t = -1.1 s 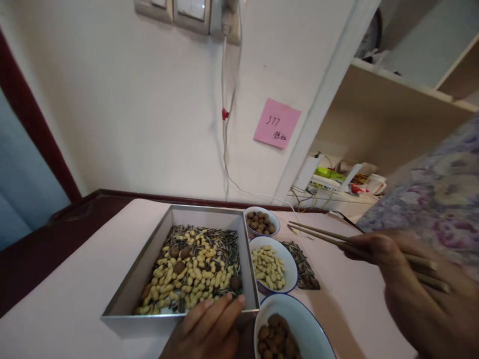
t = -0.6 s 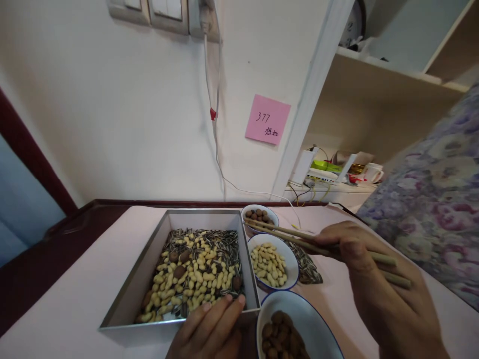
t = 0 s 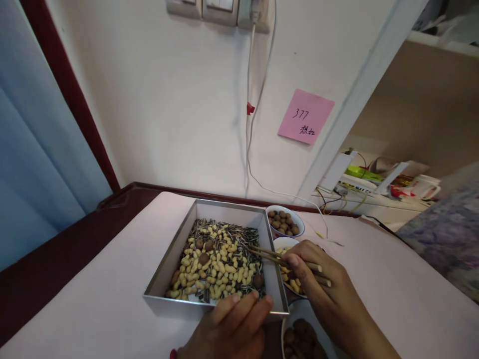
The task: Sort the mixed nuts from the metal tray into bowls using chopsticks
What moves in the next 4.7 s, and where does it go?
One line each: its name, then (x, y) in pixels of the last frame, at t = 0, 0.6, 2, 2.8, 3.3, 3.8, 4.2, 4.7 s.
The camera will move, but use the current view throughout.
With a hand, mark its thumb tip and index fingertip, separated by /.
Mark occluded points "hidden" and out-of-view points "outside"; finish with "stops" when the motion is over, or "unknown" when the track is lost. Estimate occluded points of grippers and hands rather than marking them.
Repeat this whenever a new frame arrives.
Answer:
pair of wooden chopsticks: (283, 260) (289, 263) (320, 264) (318, 260) (408, 252) (329, 262) (285, 261) (290, 260)
right hand: (291, 254)/(287, 271) (297, 253)/(294, 274) (330, 252)/(320, 277) (334, 253)/(316, 266) (425, 243)/(402, 253) (339, 254)/(327, 275) (287, 257)/(282, 273) (297, 253)/(296, 275)

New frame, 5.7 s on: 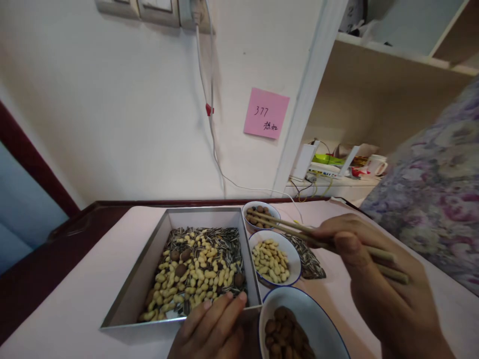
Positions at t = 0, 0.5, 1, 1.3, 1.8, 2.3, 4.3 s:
pair of wooden chopsticks: (314, 237) (252, 262) (259, 258) (316, 240) (352, 230) (264, 261) hidden
right hand: (332, 233)/(314, 236) (255, 253)/(254, 274) (268, 247)/(264, 267) (339, 238)/(319, 238) (377, 225)/(353, 228) (269, 258)/(266, 269) unknown

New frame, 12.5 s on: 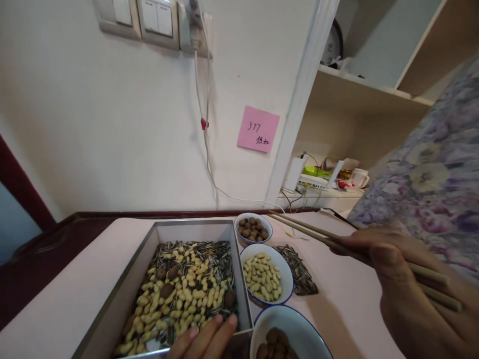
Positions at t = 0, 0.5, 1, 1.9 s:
pair of wooden chopsticks: (346, 247) (258, 281) (249, 278) (242, 269)
right hand: (367, 245)/(347, 244) (263, 274)/(262, 294) (253, 270)/(260, 292) (243, 261)/(249, 282)

